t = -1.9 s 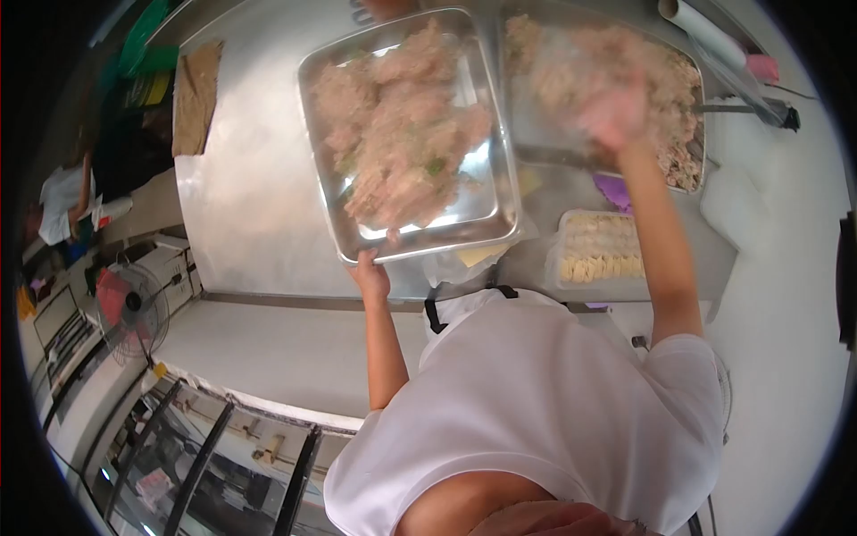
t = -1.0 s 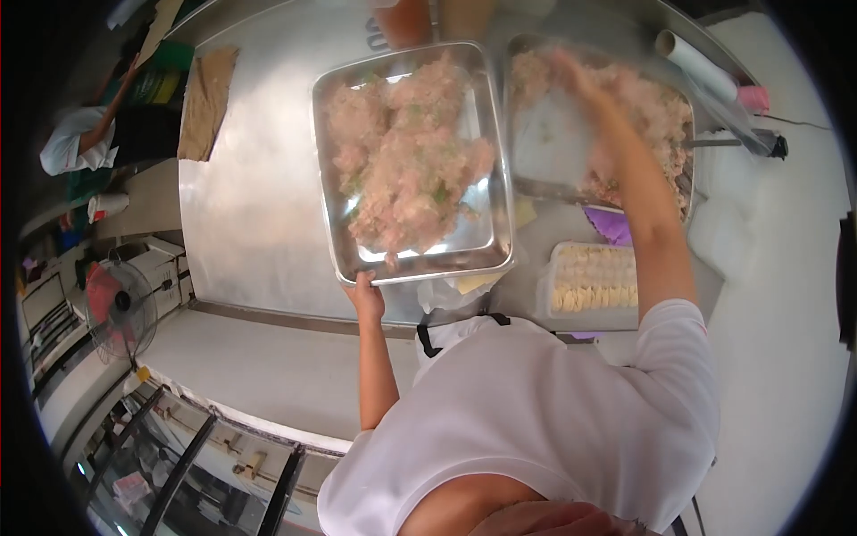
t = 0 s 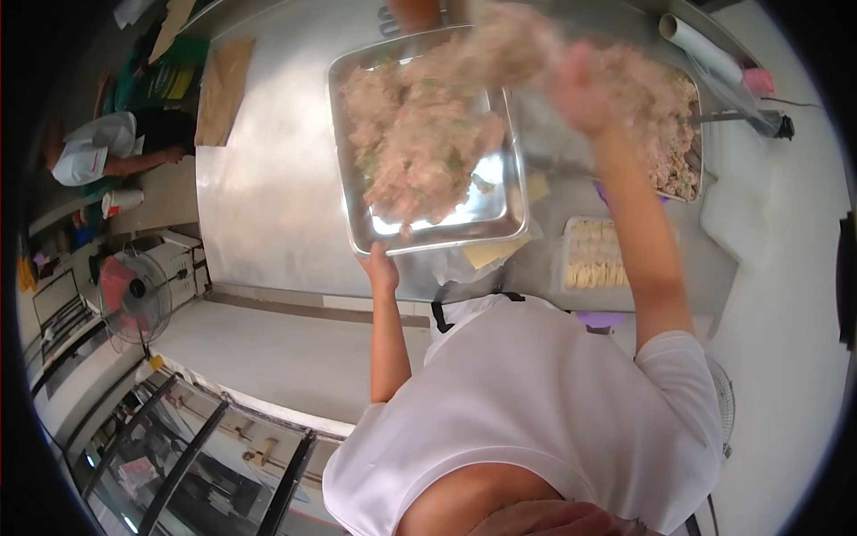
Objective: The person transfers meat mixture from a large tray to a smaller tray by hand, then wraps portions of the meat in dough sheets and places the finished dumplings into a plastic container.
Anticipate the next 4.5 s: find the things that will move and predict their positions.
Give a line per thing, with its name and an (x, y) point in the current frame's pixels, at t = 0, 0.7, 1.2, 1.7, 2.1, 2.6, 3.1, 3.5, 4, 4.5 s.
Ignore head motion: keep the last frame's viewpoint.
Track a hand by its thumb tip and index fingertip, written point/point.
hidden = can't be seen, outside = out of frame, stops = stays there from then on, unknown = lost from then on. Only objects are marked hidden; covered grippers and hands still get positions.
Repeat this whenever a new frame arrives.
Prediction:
small shiny steel tray: (428, 145) (427, 141) (428, 136) (427, 137) (431, 139) (428, 141) (426, 144) (423, 144) (412, 150) (410, 151)
clear plastic bag: (538, 60) (684, 102) (614, 48) (583, 67) (567, 90) (632, 105) (464, 83) (514, 114) (510, 149) (498, 155)
left hand: (384, 237)/(369, 226) (383, 241)/(365, 225) (383, 244)/(369, 226) (382, 245)/(368, 227) (383, 241)/(367, 223) (382, 238)/(366, 225) (382, 240)/(367, 225) (381, 238)/(370, 222) (331, 212)/(346, 202) (330, 173)/(343, 174)
right hand: (562, 49)/(513, 29) (660, 81)/(678, 65) (611, 26)/(610, 44) (581, 32)/(551, 47) (581, 56)/(544, 71) (680, 72)/(622, 52) (451, 110)/(445, 80) (528, 100)/(513, 65) (519, 115)/(499, 112) (513, 105)/(481, 108)

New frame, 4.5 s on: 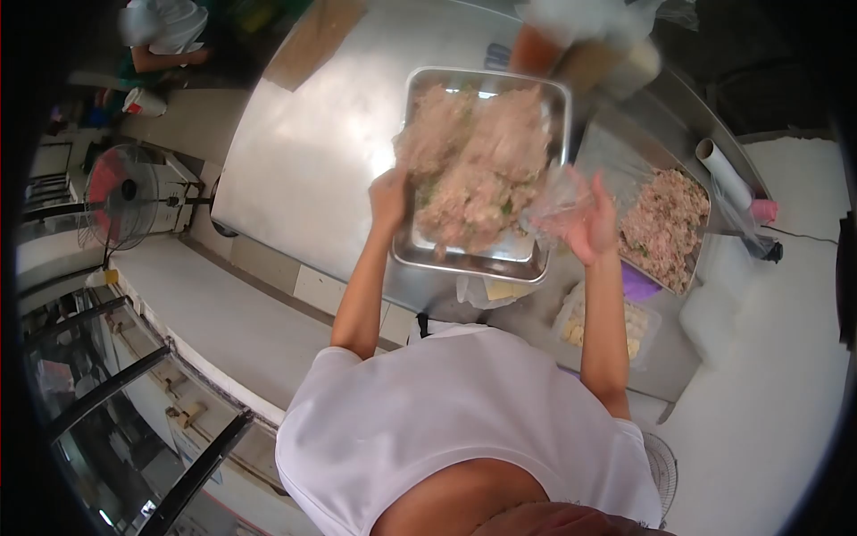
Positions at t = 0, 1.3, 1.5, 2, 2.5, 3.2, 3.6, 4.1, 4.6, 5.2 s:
small shiny steel tray: (482, 174) (321, 115) stops
clear plastic bag: (558, 206) (371, 101) (326, 95) (287, 158) (306, 157) stops
stack of yellow dough sheets on plastic: (506, 289) (506, 289) (506, 289) (506, 289) (506, 289) (506, 289) (525, 286) (511, 272) (514, 271) (506, 274)
left hand: (401, 161)/(406, 168) (246, 128)/(246, 135) (239, 185)/(233, 185) (271, 274)/(264, 274) (298, 265)/(293, 256) (540, 369)/(569, 336) (526, 317)/(529, 301) (524, 276)/(528, 268) (535, 262)/(534, 255) (497, 267)/(487, 251)
right hand: (598, 172)/(562, 164) (366, 89)/(372, 79) (290, 121)/(307, 84) (271, 190)/(289, 165) (313, 232)/(317, 206) (654, 344)/(651, 299) (629, 273)/(628, 268) (631, 264)/(629, 259) (578, 304)/(587, 290) (560, 308)/(567, 289)

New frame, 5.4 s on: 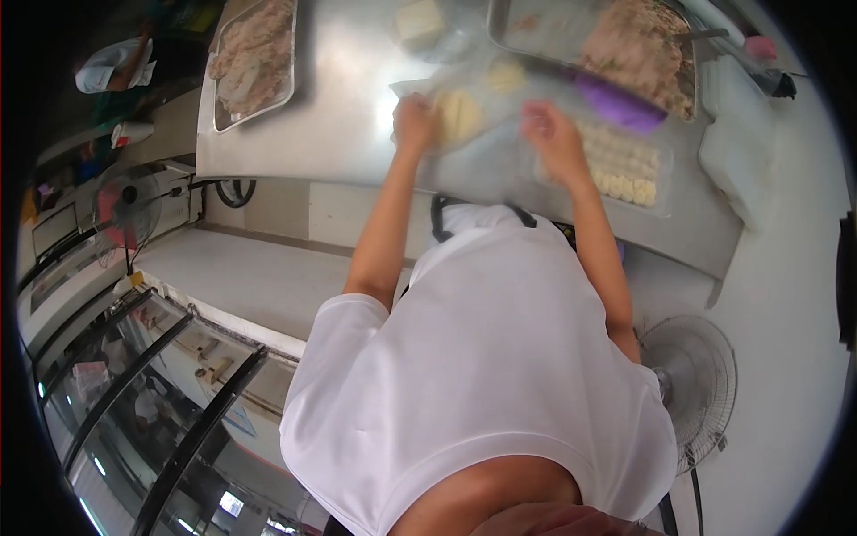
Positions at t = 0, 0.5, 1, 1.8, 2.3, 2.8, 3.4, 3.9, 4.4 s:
metal knife: (702, 35) hidden hidden hidden hidden (706, 46) (545, 30) (543, 36) (559, 29)
yellow dough sheet: hidden hidden (450, 111) (392, 95) (416, 119) (471, 114) (454, 115) stops
left hand: (437, 104)/(422, 102) (462, 129)/(458, 122) (465, 125)/(460, 123) (369, 90)/(377, 82) (412, 106)/(411, 104) (458, 115)/(462, 97) (443, 120)/(446, 105) (441, 103)/(449, 90) (450, 98)/(459, 91)
right hand: (525, 124)/(526, 103) (549, 131)/(547, 110) (496, 134)/(487, 115) (501, 131)/(483, 117) (699, 27)/(694, 16) (721, 55)/(719, 55) (574, 32)/(554, 24) (573, 34)/(558, 33) (591, 26)/(578, 23)

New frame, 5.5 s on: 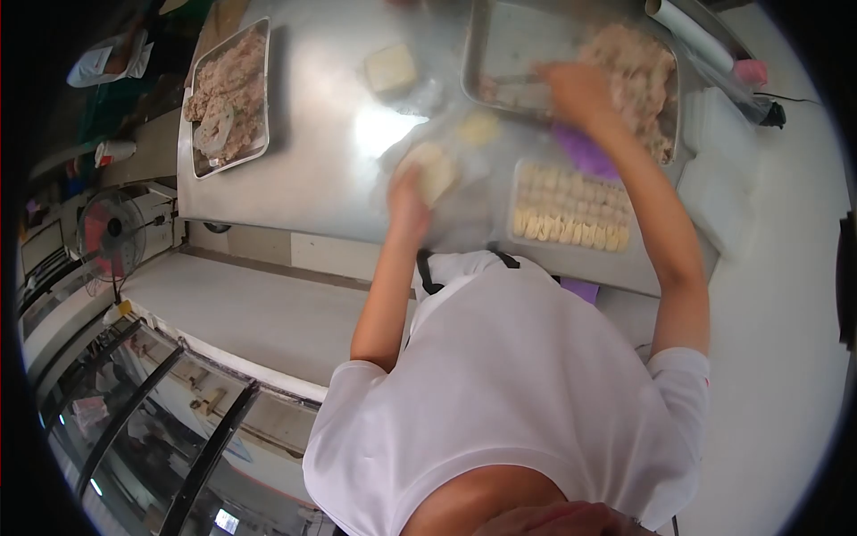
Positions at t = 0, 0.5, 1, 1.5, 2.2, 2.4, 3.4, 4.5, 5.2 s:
metal knife: (520, 79) (529, 97) (569, 129) (589, 136) (599, 141) (627, 132) (612, 135) (583, 129) (570, 114)
yellow dough sheet: (430, 172) (436, 167) (517, 104) (517, 93) (516, 87) (522, 89) (521, 92) (501, 89) (497, 95)
left hand: (417, 160)/(422, 148) (414, 151)/(429, 140) (504, 82)/(525, 73) (494, 77)/(521, 68) (492, 71)/(516, 60) (504, 72)/(526, 63) (512, 74)/(528, 68) (482, 76)/(502, 63) (480, 83)/(498, 71)
right hand: (554, 76)/(545, 71) (561, 94)/(559, 92) (598, 147)/(590, 130) (613, 160)/(614, 135) (629, 160)/(624, 148) (641, 161)/(637, 147) (631, 162)/(628, 147) (604, 134)/(599, 115) (575, 138)/(570, 120)

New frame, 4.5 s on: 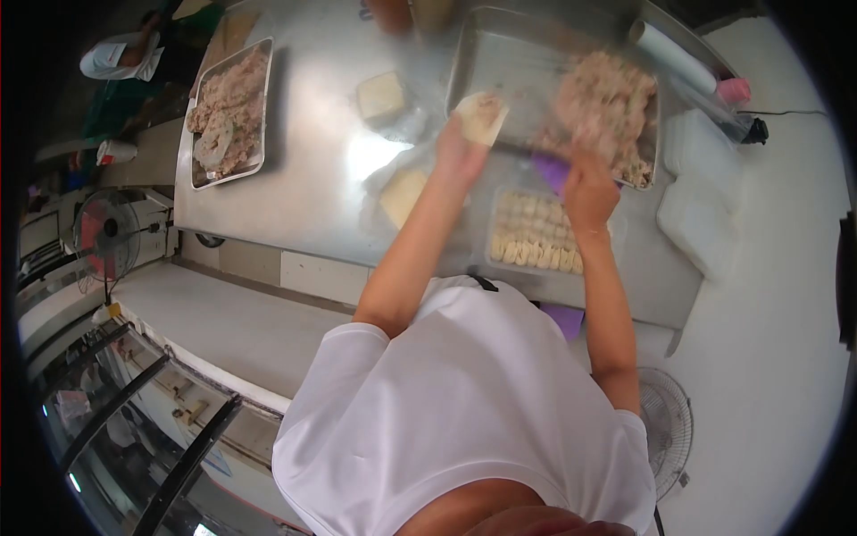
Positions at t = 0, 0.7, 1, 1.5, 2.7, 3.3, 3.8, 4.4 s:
metal knife: (557, 154) (545, 139) (533, 149) (566, 133) (510, 118) (523, 125) (508, 141) (525, 166)
yellow dough sheet: (481, 117) (477, 123) (476, 129) (486, 127) (393, 129) (422, 145) (448, 126) (460, 164)
left hand: (462, 104)/(483, 92) (462, 111)/(479, 99) (463, 115)/(483, 105) (464, 117)/(483, 106) (405, 132)/(397, 109) (404, 133)/(420, 124) (430, 114)/(452, 103) (483, 169)/(485, 145)
right hand: (578, 158)/(572, 140) (549, 162)/(544, 145) (559, 174)/(550, 155) (584, 164)/(580, 147) (547, 121)/(539, 117) (548, 140)/(539, 136) (556, 176)/(537, 154) (558, 201)/(539, 182)

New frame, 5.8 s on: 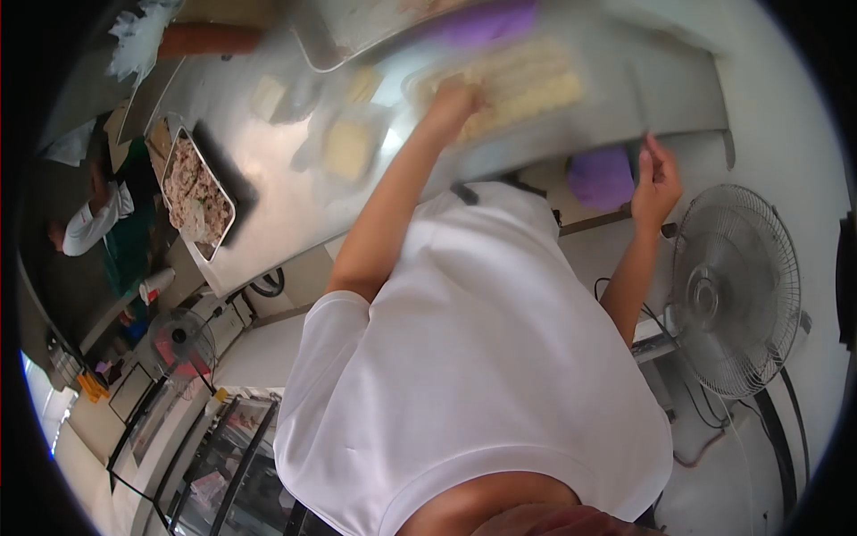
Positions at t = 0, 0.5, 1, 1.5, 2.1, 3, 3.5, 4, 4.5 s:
metal knife: (643, 115) (652, 140) (648, 112) (649, 86) (557, 61) (374, 47) (405, 7) outside (400, 13)
yellow dough sheet: (471, 94) (567, 80) (568, 69) (560, 73) stops
yellow dough sheet: hidden hidden hidden (340, 152) (338, 148) (283, 165) (281, 158) (290, 135) (304, 136)
left hand: (480, 84)/(489, 82) (567, 83)/(566, 69) (558, 74)/(573, 64) (491, 66)/(492, 49) (354, 146)/(347, 150) (273, 167)/(279, 162) (299, 144)/(298, 144) (299, 143)/(295, 134) (308, 133)/(315, 117)
right hand: (646, 147)/(648, 134) (653, 177)/(656, 165) (652, 146)/(654, 134) (647, 122)/(646, 109) (570, 87)/(565, 75) (402, 67)/(390, 62) outside outside outside

